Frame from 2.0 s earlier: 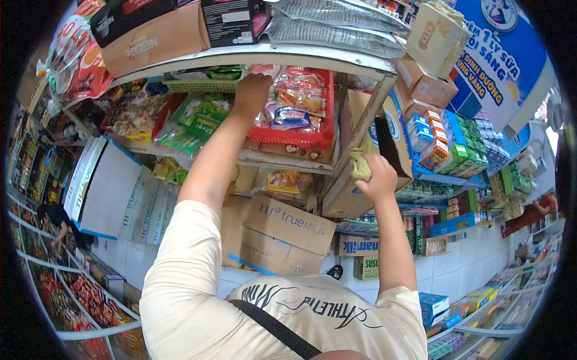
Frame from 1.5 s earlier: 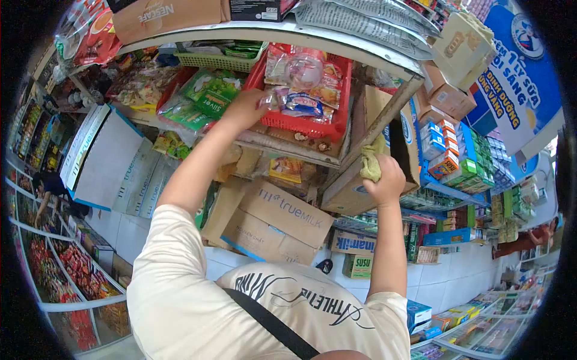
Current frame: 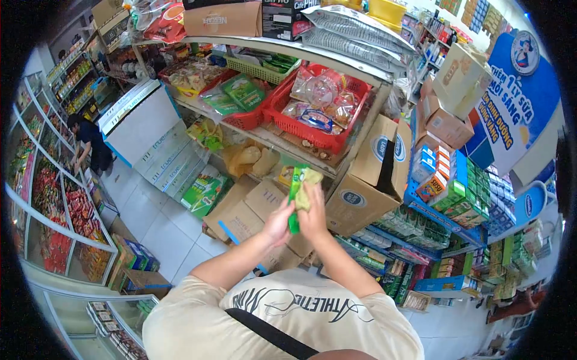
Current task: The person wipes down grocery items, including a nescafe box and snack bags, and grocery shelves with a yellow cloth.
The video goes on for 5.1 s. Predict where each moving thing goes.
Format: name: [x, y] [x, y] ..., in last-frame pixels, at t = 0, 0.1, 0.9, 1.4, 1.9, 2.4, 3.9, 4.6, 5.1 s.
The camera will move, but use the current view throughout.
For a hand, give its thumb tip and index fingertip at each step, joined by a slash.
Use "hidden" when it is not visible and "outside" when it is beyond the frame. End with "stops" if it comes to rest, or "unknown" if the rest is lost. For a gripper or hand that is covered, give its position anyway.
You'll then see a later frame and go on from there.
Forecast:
yellow cloth: [307, 187] [318, 186] [389, 230] [344, 214] [335, 221] [340, 231] [356, 250] [361, 244] [340, 239]
green snack bag: [296, 198] [302, 205] [361, 214] [340, 197] [326, 193] [330, 197] [328, 254] [327, 254] [317, 251]
left hand: [292, 200]/[298, 190] [299, 208]/[306, 200] [359, 217]/[355, 194] [309, 202]/[353, 195] [297, 200]/[347, 194] [333, 204]/[341, 196] unknown
right hand: [300, 207]/[305, 184] [309, 206]/[315, 180] [378, 243]/[384, 215] [336, 247]/[340, 213] [329, 252]/[333, 220] [321, 255]/[343, 222] [352, 264]/[352, 242] [353, 248]/[364, 235] [344, 242]/[355, 233]

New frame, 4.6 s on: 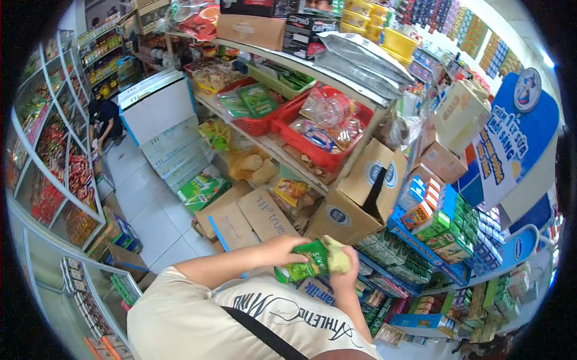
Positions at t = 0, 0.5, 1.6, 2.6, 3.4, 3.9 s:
yellow cloth: [336, 256] [317, 248] [342, 266] [362, 189] [368, 185] [370, 185]
green snack bag: [303, 262] [297, 256] [257, 103] [247, 99] stops
left hand: [308, 260]/[311, 247] [301, 255]/[303, 242] [237, 96]/[247, 96] [243, 175]/[247, 176] outside outside
right hand: [328, 259]/[341, 248] [320, 250]/[332, 244] [343, 269]/[353, 261] [368, 194]/[372, 180] [373, 189]/[381, 176] [374, 190]/[382, 180]

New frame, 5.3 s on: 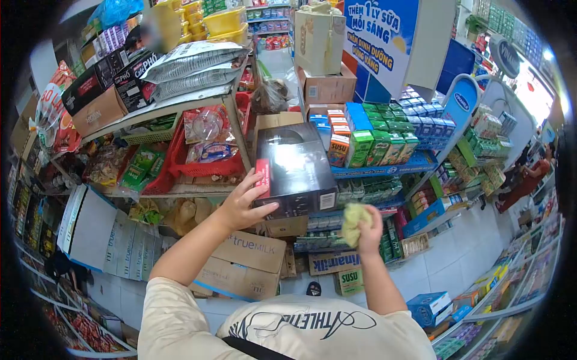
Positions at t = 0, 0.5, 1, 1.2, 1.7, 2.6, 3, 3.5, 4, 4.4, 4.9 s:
yellow cloth: [354, 223] [300, 175] [278, 163] [277, 159] [275, 161] [274, 188] [296, 193] [267, 238] [282, 241] [267, 271] [252, 273]
black Nescafe box: [294, 169] [276, 172] [274, 166] [275, 165] [268, 167] [265, 165] [263, 226] [244, 275] [256, 270] [275, 265] [278, 264]
left hand: [265, 207]/[276, 209] [250, 212]/[254, 208] [256, 205]/[267, 196] [255, 232]/[256, 212] [221, 306]/[222, 308] [261, 204]/[258, 189] [259, 265]/[234, 229] [230, 304]/[217, 273] [233, 297]/[225, 265] [255, 288]/[250, 256] [252, 285]/[248, 255]
right hand: [358, 223]/[362, 207] [308, 179]/[306, 157] [282, 161]/[278, 148] [280, 157]/[278, 144] [279, 159]/[276, 147] [279, 194]/[271, 177] [293, 199]/[298, 179] [265, 229]/[261, 229] [278, 236]/[273, 238] [257, 268]/[256, 259] [245, 265]/[248, 258]

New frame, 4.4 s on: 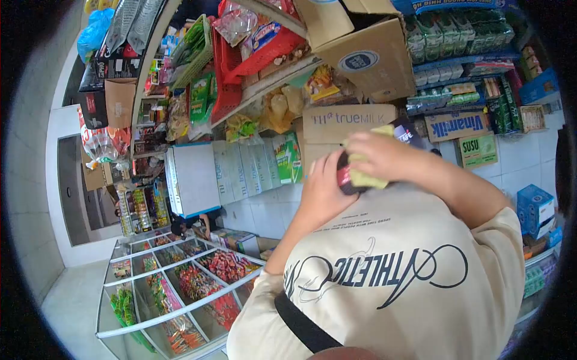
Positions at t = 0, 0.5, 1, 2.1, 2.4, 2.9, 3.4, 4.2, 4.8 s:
yellow cloth: [368, 166] [351, 170] [349, 166] [345, 66] [304, 117] [302, 128] [323, 131] [357, 104] [358, 114]
black Nescafe box: [379, 155] [383, 152] [367, 151] [317, 128] [298, 161] [303, 168] [294, 174] [331, 145] [342, 151]
left hand: [356, 192]/[341, 150] [352, 187]/[340, 146] [345, 184]/[333, 143] [326, 168]/[280, 140] [317, 175]/[283, 136] [319, 189]/[281, 148] [307, 195]/[267, 163] [277, 292]/[275, 282] [297, 248]/[287, 241]
right hand: [354, 164]/[351, 151] [340, 161]/[342, 149] [362, 182]/[332, 155] [340, 79]/[333, 62] [308, 133]/[286, 112] [299, 143]/[292, 121] [331, 178]/[305, 111] [363, 143]/[340, 91] [362, 143]/[343, 101]

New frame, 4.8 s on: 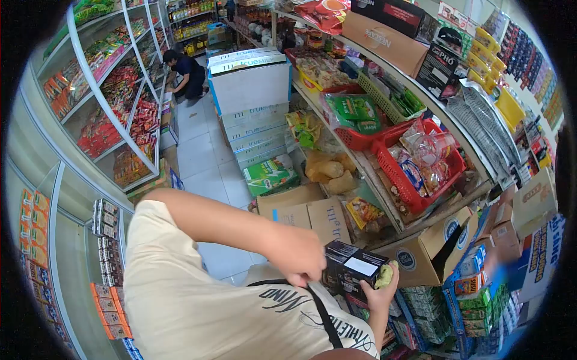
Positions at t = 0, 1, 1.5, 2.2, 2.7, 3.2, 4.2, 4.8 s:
yellow cloth: [384, 276] [376, 280] [378, 284] [373, 286] [368, 293] [352, 289] [367, 291] [423, 305]
black Nescafe box: [352, 270] [343, 274] [348, 277] [359, 280] [352, 285] [341, 279] [352, 279] [375, 286]
left hand: [301, 286]/[302, 274] [300, 288]/[305, 285] [301, 280]/[295, 278] [348, 289]/[357, 296] [358, 336]/[367, 346] [340, 317]/[339, 318] [357, 315]/[364, 317] [325, 278]/[354, 236]
right hand: [363, 283]/[390, 265] [355, 287]/[381, 270] [356, 290]/[383, 275] [356, 292]/[381, 276] [351, 299]/[375, 285] [341, 295]/[359, 280] [348, 297]/[370, 284] [405, 311]/[420, 292]

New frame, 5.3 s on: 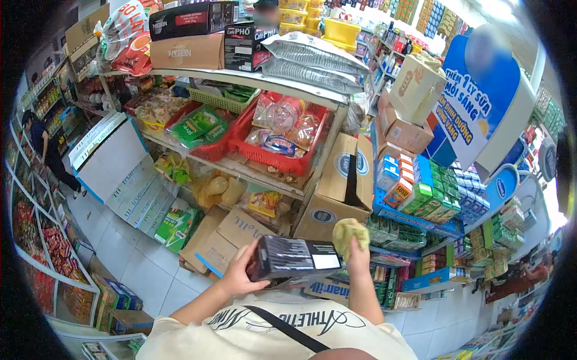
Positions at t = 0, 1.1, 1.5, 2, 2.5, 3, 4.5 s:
yellow cloth: [349, 235] [281, 261] [283, 255] [279, 252] [276, 263] [265, 260] [227, 216]
black Nescafe box: [295, 258] [283, 282] [288, 281] [291, 280] [280, 284] [277, 281] [269, 239]
left hand: [267, 282]/[255, 240] [264, 297]/[277, 269] [271, 297]/[282, 269] [274, 299]/[285, 264] [275, 279]/[288, 252] [270, 272]/[272, 263] [226, 246]/[231, 213]
right hand: [346, 237]/[347, 225] [279, 265]/[278, 270] [282, 256]/[278, 266] [279, 254]/[272, 259] [278, 259]/[272, 253] [301, 281]/[297, 267] [279, 277]/[300, 236]

